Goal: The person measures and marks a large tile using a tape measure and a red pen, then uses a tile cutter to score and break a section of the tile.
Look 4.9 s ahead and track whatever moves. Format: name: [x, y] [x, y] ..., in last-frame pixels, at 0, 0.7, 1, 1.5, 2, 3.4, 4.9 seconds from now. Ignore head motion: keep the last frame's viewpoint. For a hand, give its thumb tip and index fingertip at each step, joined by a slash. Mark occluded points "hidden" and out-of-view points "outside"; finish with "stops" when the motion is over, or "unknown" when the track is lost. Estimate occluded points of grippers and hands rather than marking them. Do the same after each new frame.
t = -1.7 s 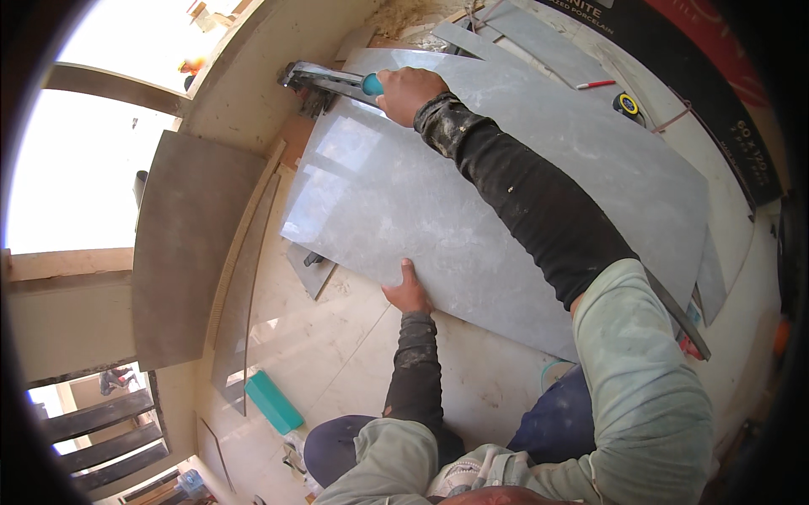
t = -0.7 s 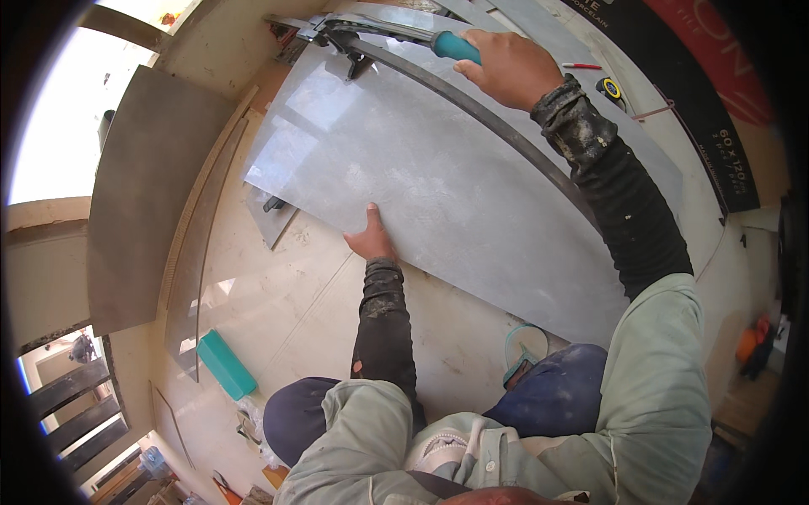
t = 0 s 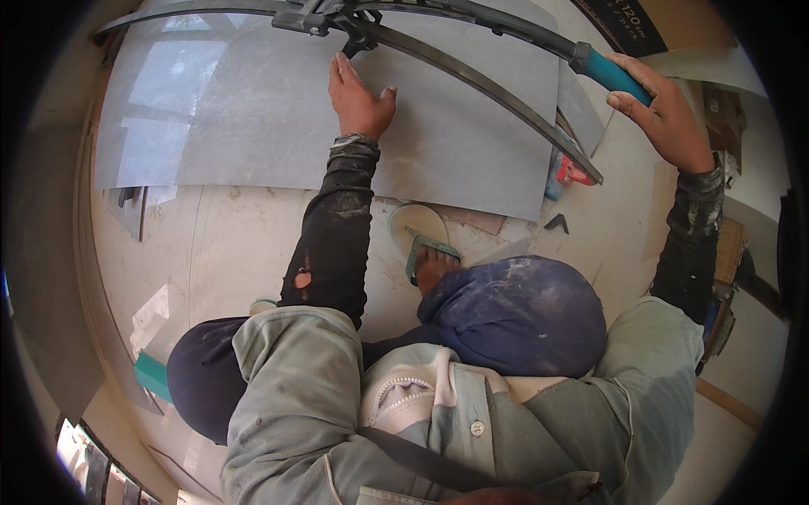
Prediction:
tile cutter lever with teal grip: [474, 18] [588, 127] [606, 141] [613, 153] [609, 153] [598, 155] outside
left hand: [386, 87]/[333, 57] [563, 198]/[534, 153] [576, 207]/[551, 165] [583, 220]/[562, 179] [581, 222]/[561, 183] [561, 211]/[540, 171] [206, 101]/[159, 78]
right hand: [606, 95]/[600, 57] [673, 216]/[671, 191] [667, 218]/[665, 208] [661, 228]/[661, 221] [653, 228]/[653, 223] [644, 216]/[642, 215] outside

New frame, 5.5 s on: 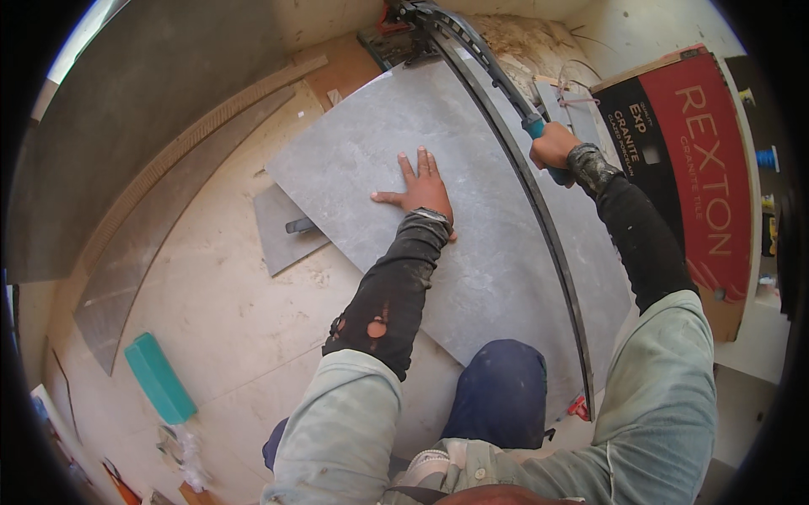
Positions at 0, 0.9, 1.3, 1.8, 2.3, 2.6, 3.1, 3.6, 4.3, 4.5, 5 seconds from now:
tile cutter lever with teal grip: [487, 63] [526, 59] [528, 66] [529, 66] [531, 74] [529, 80] [547, 102] [556, 130] [533, 95] [531, 91] [509, 67]
right hand: [537, 165]/[543, 165] [573, 126]/[583, 124] [572, 135]/[580, 134] [574, 134]/[582, 131] [572, 142]/[579, 140] [567, 146]/[574, 147] [562, 143]/[569, 148] [563, 143]/[569, 151] [560, 146]/[566, 149] stops

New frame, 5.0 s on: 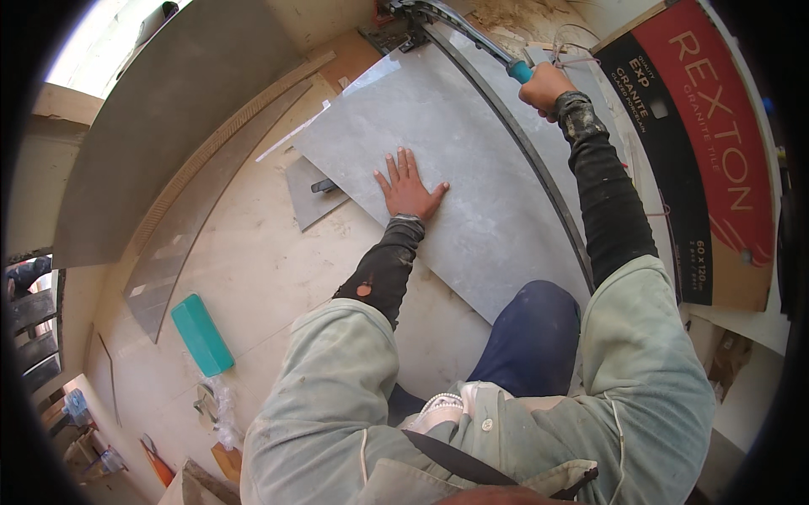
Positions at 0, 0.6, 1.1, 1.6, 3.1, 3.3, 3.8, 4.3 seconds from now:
tile cutter lever with teal grip: [478, 38] [507, 58] [476, 35] [465, 40] hidden hidden [483, 41] hidden
right hand: [532, 95]/[539, 97] [528, 95]/[536, 100] [522, 92]/[525, 96] [505, 99]/[512, 95] [505, 64]/[512, 68] [607, 114]/[605, 117] [622, 312]/[616, 320] [628, 301]/[621, 308]

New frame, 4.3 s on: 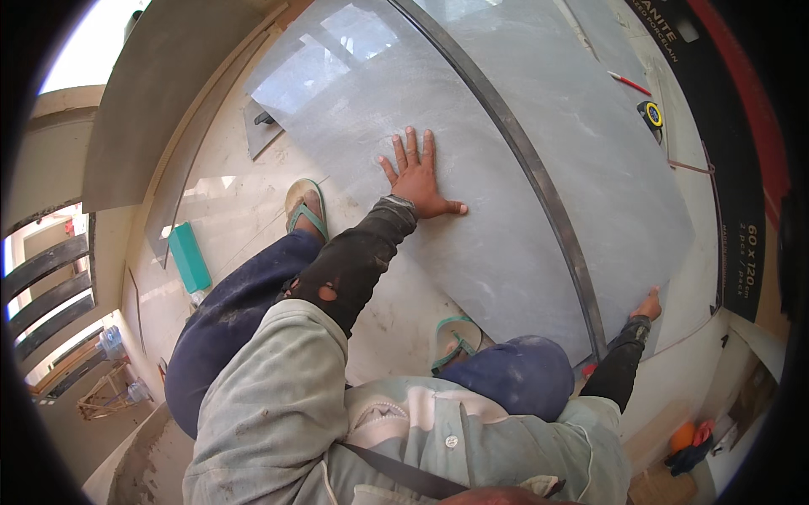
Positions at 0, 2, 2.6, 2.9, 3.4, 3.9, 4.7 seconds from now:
tile cutter lever with teal grip: hidden [533, 96] [595, 315] [602, 352] [608, 362] stops
large grey tile: [468, 183] [468, 183] [468, 183] [468, 183] [468, 183] [425, 140] [408, 189]
left hand: [465, 213]/[424, 132] [449, 142]/[433, 149] [328, 123]/[322, 132] [283, 130]/[281, 143] [290, 123]/[308, 142] [300, 121]/[334, 121] [269, 145]/[288, 150]
right hand: [657, 284]/[649, 292] [583, 224]/[609, 222] [601, 393]/[619, 390] [606, 419]/[619, 421] [520, 246]/[535, 225] [521, 200]/[549, 194] [483, 200]/[505, 200]

